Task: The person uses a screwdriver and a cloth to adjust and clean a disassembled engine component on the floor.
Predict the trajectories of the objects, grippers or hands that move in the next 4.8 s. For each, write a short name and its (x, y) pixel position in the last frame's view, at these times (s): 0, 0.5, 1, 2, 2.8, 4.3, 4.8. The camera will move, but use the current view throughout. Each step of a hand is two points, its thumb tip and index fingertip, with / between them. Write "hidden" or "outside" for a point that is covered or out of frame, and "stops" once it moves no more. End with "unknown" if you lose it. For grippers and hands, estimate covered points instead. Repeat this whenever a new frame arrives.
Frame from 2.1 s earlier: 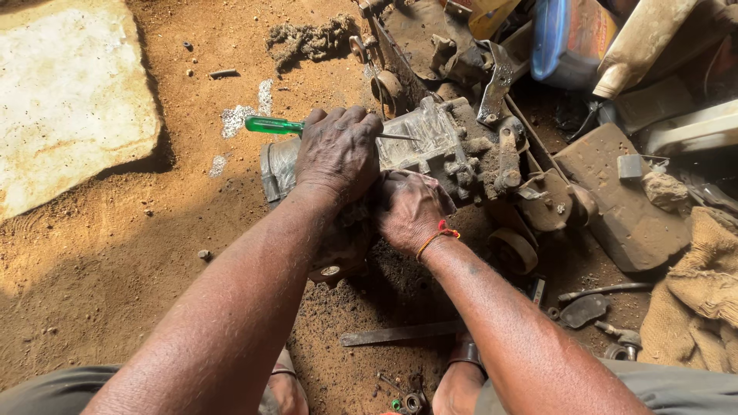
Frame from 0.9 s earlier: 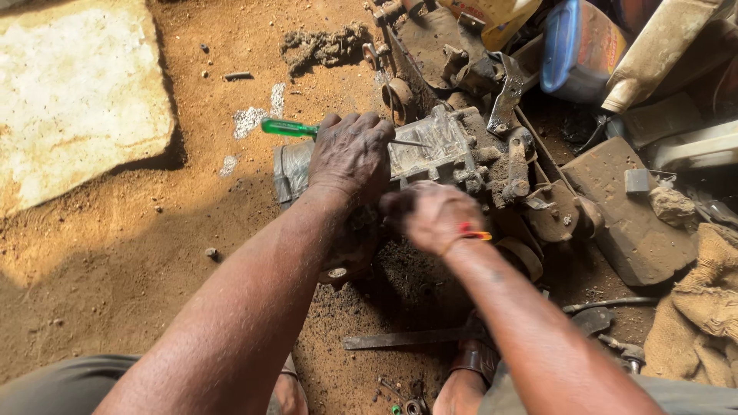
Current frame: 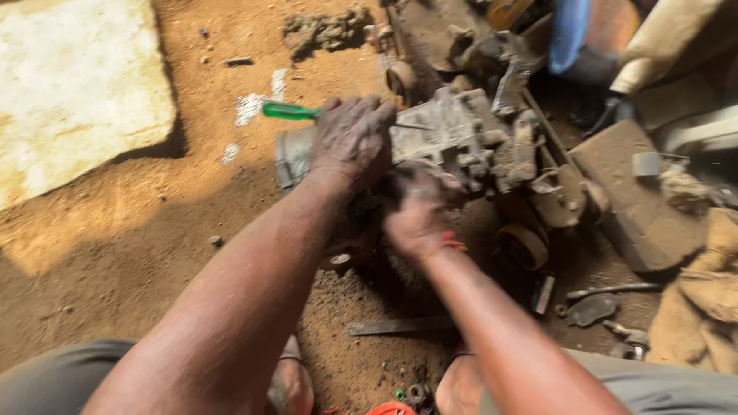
green-handled screwdriver: (345, 119) (346, 125) (340, 121) (337, 120) (340, 121) (318, 104) (332, 79)
dirty pinkish cloth rag: (420, 180) (433, 181) (407, 184) (432, 202) (425, 190) (443, 140) (429, 114)
left hand: (380, 129)/(388, 124) (382, 128)/(387, 129) (373, 126)/(380, 129) (371, 128)/(382, 122) (376, 131)/(382, 127) (344, 97)/(357, 75) (333, 103)/(336, 58)
right hand: (394, 208)/(394, 179) (389, 189)/(384, 174) (413, 174)/(407, 162) (427, 197)/(437, 183) (427, 212)/(428, 194) (464, 141)/(462, 118) (406, 129)/(393, 123)

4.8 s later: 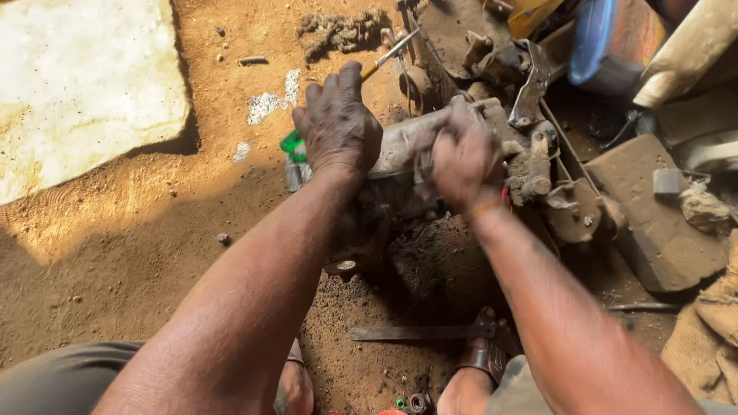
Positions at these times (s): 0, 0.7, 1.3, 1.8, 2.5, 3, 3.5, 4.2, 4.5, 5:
dirty pinkish cloth rag: (447, 127) (427, 97) (417, 109) (470, 100) (449, 211) (420, 201) (410, 173) (445, 172) (427, 265) (451, 181)
left hand: (349, 112)/(355, 66) (362, 111)/(350, 67) (356, 113)/(357, 69) (353, 118)/(361, 81) (347, 116)/(358, 85) (350, 113)/(359, 82) (347, 115)/(358, 81) (350, 121)/(361, 85) stops
right hand: (423, 141)/(410, 134) (429, 120)/(416, 115) (419, 141)/(402, 130) (455, 117)/(432, 128) (448, 214)/(438, 202) (436, 218)/(412, 202) (444, 210)/(410, 190) (483, 191)/(452, 180) (450, 284)/(443, 258) (467, 183)/(456, 177)

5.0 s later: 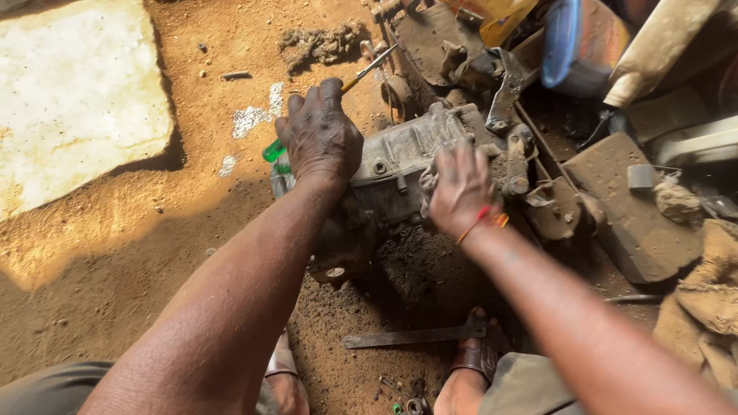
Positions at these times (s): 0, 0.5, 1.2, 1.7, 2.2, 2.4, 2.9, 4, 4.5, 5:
green-handled screwdriver: (330, 100) (331, 100) (334, 98) (330, 105) (340, 101) (338, 101) (335, 101) (403, 111) (431, 82) (465, 247)
dirty pinkish cloth rag: (436, 175) (426, 109) (412, 120) (413, 271) (437, 122) (379, 189) (394, 212) (414, 147) (413, 105) (351, 112)
left hand: (334, 117)/(340, 88) (333, 119)/(342, 91) (336, 117)/(344, 89) (339, 112)/(347, 86) (341, 115)/(350, 96) (337, 116)/(351, 97) (336, 115)/(347, 95) (397, 138)/(397, 75) (378, 115)/(385, 51) (296, 92)/(299, 81)
right hand: (451, 176)/(440, 172) (451, 128)/(447, 119) (436, 122)/(435, 99) (409, 238)/(403, 238) (427, 152)/(414, 140) (390, 178)/(380, 161) (416, 222)/(420, 224) (450, 97)/(429, 102) (477, 79)/(443, 82) (453, 189)/(450, 196)

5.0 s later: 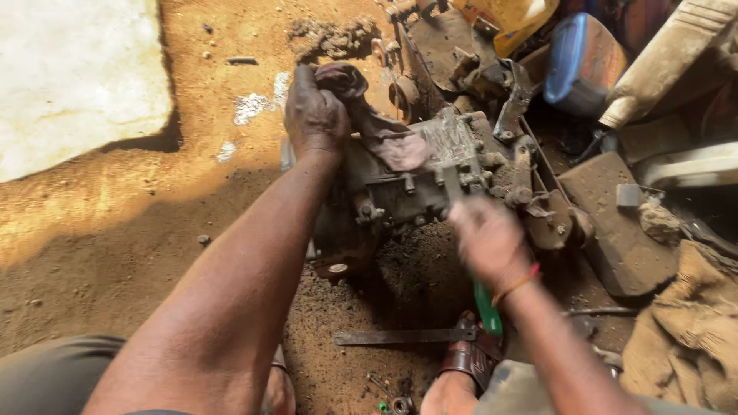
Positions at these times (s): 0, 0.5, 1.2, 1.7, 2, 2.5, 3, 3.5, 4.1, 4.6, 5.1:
green-handled screwdriver: (474, 259) (440, 285) (431, 271) (433, 273) (432, 268) (430, 274) (434, 261) (425, 248) (456, 245) (434, 275) (427, 279)
dirty pinkish cloth rag: (369, 118) (405, 150) (395, 144) (396, 143) (395, 140) (397, 140) (394, 140) (394, 140) (392, 136) (393, 137) (402, 137)
left hand: (316, 93)/(319, 81) (379, 130)/(362, 139) (377, 129)/(371, 133) (378, 130)/(370, 136) (377, 126)/(366, 134) (381, 129)/(363, 136) (387, 136)/(360, 139) (382, 135)/(355, 144) (384, 136)/(353, 142) (387, 131)/(358, 131) (382, 132)/(360, 143)
right hand: (467, 201)/(461, 208) (415, 244)/(420, 247) (415, 231)/(419, 241) (413, 229)/(419, 237) (411, 229)/(416, 237) (405, 226)/(411, 230) (406, 228)/(414, 236) (400, 226)/(412, 233) (421, 227)/(428, 230) (411, 248)/(413, 253) (411, 254)/(409, 261)

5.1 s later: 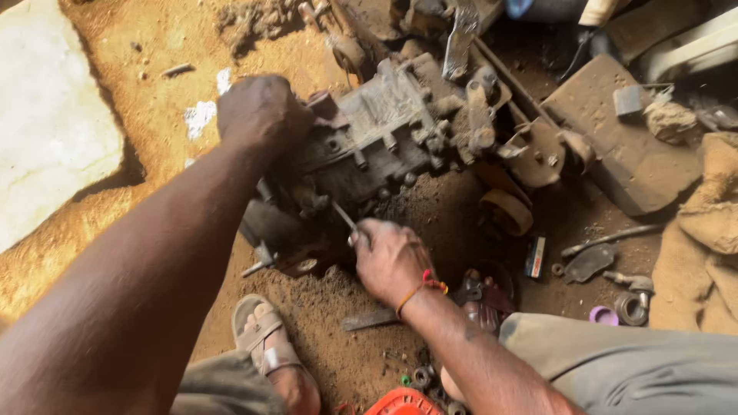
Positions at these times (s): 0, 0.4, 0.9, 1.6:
green-handled screwdriver: (381, 255) (387, 238) (387, 233) (396, 203)
right hand: (355, 233)/(359, 240) (352, 218)/(358, 223) (358, 206)/(365, 208) (358, 186)/(368, 187)

